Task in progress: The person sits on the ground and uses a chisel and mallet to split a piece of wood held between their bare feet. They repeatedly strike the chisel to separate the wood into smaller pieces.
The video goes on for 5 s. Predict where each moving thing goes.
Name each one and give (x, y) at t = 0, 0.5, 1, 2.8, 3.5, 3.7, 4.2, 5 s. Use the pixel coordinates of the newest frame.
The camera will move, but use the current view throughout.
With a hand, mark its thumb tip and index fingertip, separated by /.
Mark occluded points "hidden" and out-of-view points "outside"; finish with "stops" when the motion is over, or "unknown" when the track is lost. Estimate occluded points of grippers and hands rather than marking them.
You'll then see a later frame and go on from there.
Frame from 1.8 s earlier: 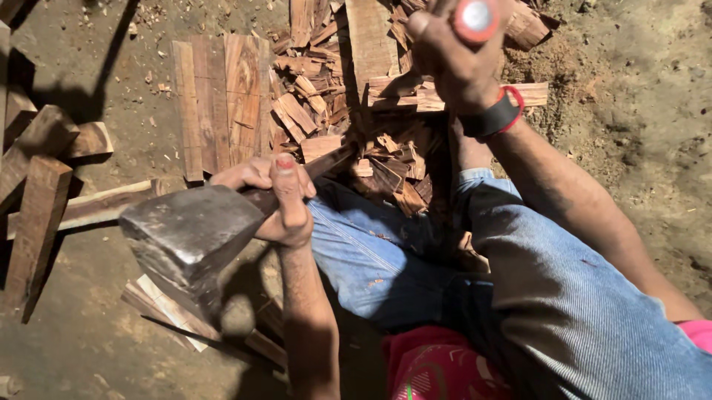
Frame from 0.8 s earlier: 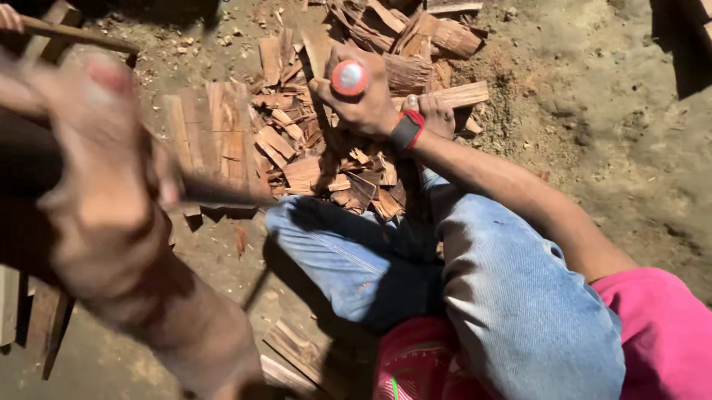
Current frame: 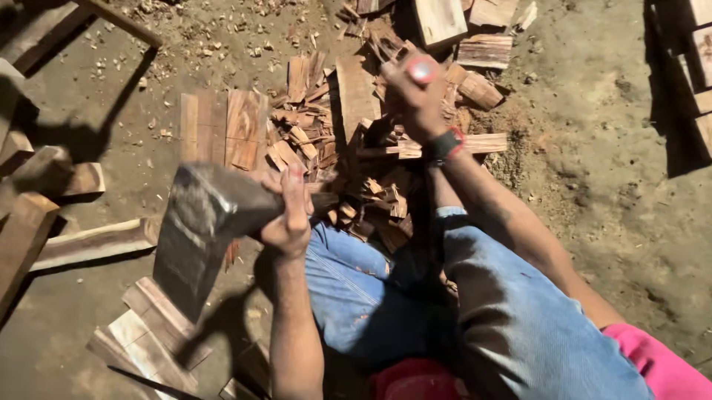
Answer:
metal adze with dark wooden handle: (239, 211) (224, 236) (197, 230) (209, 217) (211, 240) (208, 240) (194, 244) (184, 162)
chisel with orange handle: (409, 89) (434, 97) (395, 122) (442, 84) (422, 84) stops
notched wooden block: (434, 147) (434, 147) (434, 147) (434, 147) (427, 150) (426, 151) (428, 126) (432, 140)
left hand: (299, 171)/(280, 179) (257, 282)/(215, 195) (252, 258)/(248, 161) (236, 246)/(205, 177) (237, 266)/(202, 191) (229, 264)/(200, 194) (214, 266)/(186, 201) (277, 226)/(276, 187)
right hand: (384, 78)/(396, 81) (427, 69)/(442, 86) (360, 134)/(374, 113) (417, 41)/(430, 44) (418, 152)/(422, 116) (420, 159)/(423, 106) (428, 145)/(416, 80) (428, 151)/(414, 106)

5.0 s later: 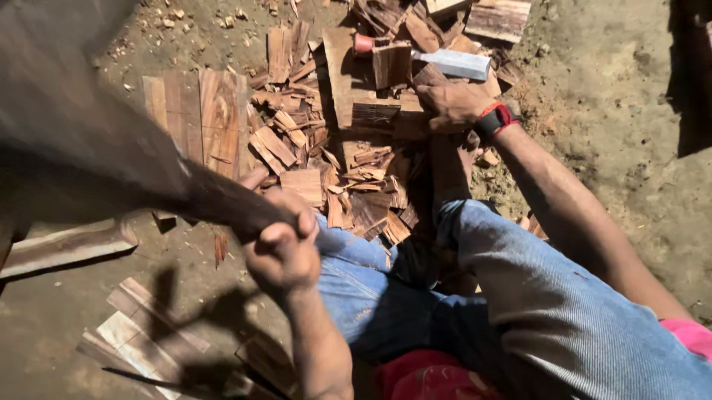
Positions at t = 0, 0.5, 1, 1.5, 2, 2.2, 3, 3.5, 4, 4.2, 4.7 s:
metal adze with dark wooden handle: (156, 172) (335, 168) (322, 155) (333, 118) (330, 119) (307, 113) (326, 128) (332, 136) (329, 147) (242, 116) (263, 141)
left hand: (272, 239)/(266, 188) (350, 205)/(353, 208) (336, 201)/(339, 206) (345, 173)/(344, 167) (347, 177)/(347, 173) (340, 194)/(339, 173) (338, 180)/(343, 179) (347, 181)/(348, 181) (341, 178)/(346, 177) (291, 210)/(307, 193) (303, 209)/(309, 205)
right hand: (423, 127)/(408, 77) (420, 107)/(404, 85) (412, 116)/(407, 85) (409, 127)/(414, 93) (409, 135)/(416, 98) (410, 139)/(417, 101) (410, 128)/(411, 99) (409, 134)/(406, 94) (413, 133)/(406, 92) (408, 135)/(410, 96) (413, 128)/(412, 91)

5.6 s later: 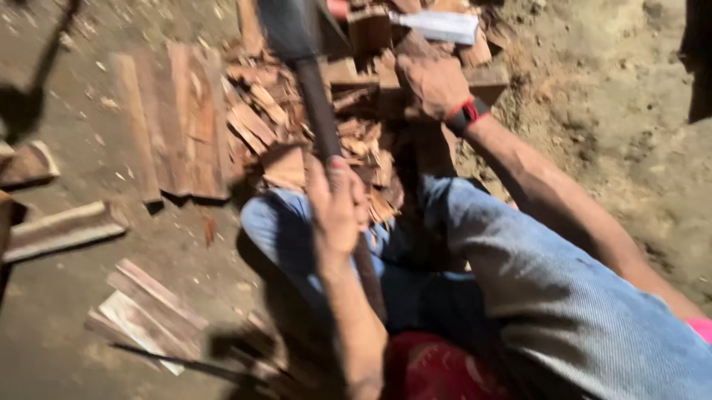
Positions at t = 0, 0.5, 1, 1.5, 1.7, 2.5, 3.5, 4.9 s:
metal adze with dark wooden handle: (318, 117) (352, 110) (345, 113) (352, 118) (263, 92) (354, 131) (324, 111) (272, 97)
left hand: (335, 159)/(345, 159) (367, 156)/(370, 165) (360, 157)/(364, 162) (367, 154)/(371, 160) (322, 192)/(328, 169) (364, 153)/(367, 160) (346, 164)/(346, 167) (303, 168)/(313, 160)
right hand: (406, 114)/(410, 72) (405, 107)/(408, 72) (401, 108)/(404, 72) (403, 94)/(402, 65) (404, 90)/(404, 65) (405, 91)/(402, 69) (399, 111)/(407, 71) (408, 83)/(408, 67)

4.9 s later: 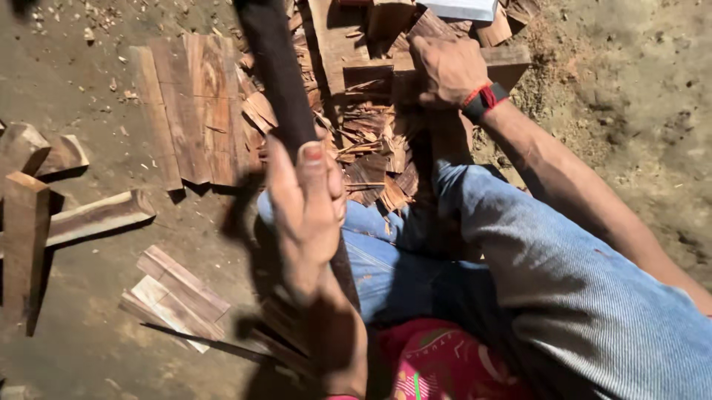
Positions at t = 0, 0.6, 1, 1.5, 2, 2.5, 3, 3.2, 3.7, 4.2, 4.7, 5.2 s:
metal adze with dark wooden handle: (284, 83) (283, 92) (306, 114) (313, 106) (340, 119) (350, 116) (374, 124) (328, 83) (329, 90) (313, 151) (319, 158) (327, 151)
notched wooden block: (434, 76) (433, 77) (433, 73) (432, 74) (433, 76) (435, 74) (431, 72) (430, 73) (431, 74) (430, 69) (436, 66) (469, 22)
left hand: (315, 155)/(325, 147) (318, 166)/(326, 160) (327, 157)/(336, 156) (336, 148)/(347, 148) (359, 157)/(366, 158) (364, 151)/(369, 153) (383, 147)/(385, 154) (353, 162)/(352, 155) (347, 161)/(346, 158) (328, 176)/(335, 176) (328, 179)/(337, 182) (341, 173)/(346, 179)
right hand: (425, 65)/(424, 48) (425, 73)/(424, 53) (420, 86)/(423, 44) (417, 91)/(421, 48) (418, 70)/(414, 45) (417, 93)/(421, 51) (417, 81)/(419, 43) (417, 86)/(417, 44) (413, 91)/(418, 49) (411, 82)/(414, 36) (425, 69)/(407, 27) (477, 9)/outside

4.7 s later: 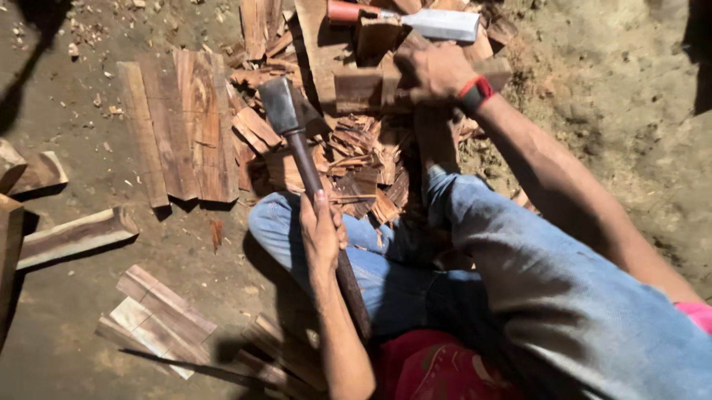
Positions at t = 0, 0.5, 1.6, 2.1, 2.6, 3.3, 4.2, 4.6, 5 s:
metal adze with dark wooden handle: (309, 172) (317, 166) (324, 164) (326, 167) (325, 162) (314, 127) (292, 101) (338, 147) (339, 150)
notched wooden block: (421, 83) (451, 43) (414, 95) (435, 79) (432, 91) (424, 93) stops
left hand: (319, 193)/(327, 196) (331, 187)/(336, 193) (338, 184)/(340, 193) (340, 186)/(342, 194) (339, 188)/(340, 196) (337, 187)/(343, 191) (322, 178)/(329, 175) (352, 171)/(347, 168) (352, 178)/(354, 182)
right hand: (411, 87)/(392, 47) (458, 31)/(440, 9) (414, 78)/(397, 60) (409, 96)/(411, 53) (403, 110)/(407, 61) (397, 114)/(409, 63) (399, 112)/(409, 61) (398, 105)/(411, 62) (399, 105)/(406, 53)

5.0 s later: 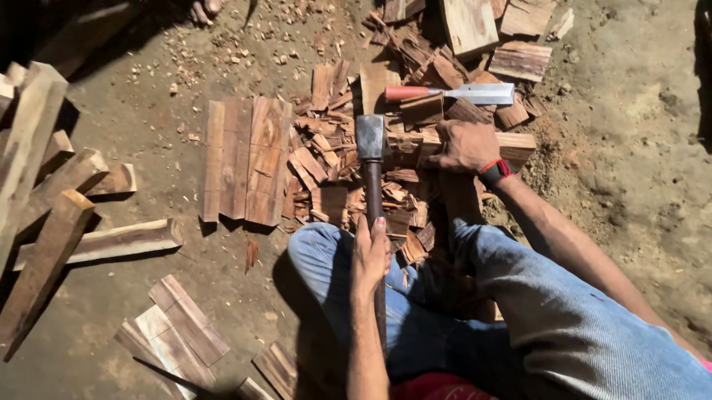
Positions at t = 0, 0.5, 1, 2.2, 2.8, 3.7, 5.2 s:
metal adze with dark wooden handle: (373, 194) (372, 195) (372, 196) (346, 156) (316, 137) (370, 178) (364, 176)
left hand: (382, 221)/(383, 225) (382, 221)/(383, 226) (382, 221)/(382, 227) (361, 212)/(367, 199) (342, 217)/(352, 202) (383, 201)/(382, 198) (372, 218)/(376, 226)

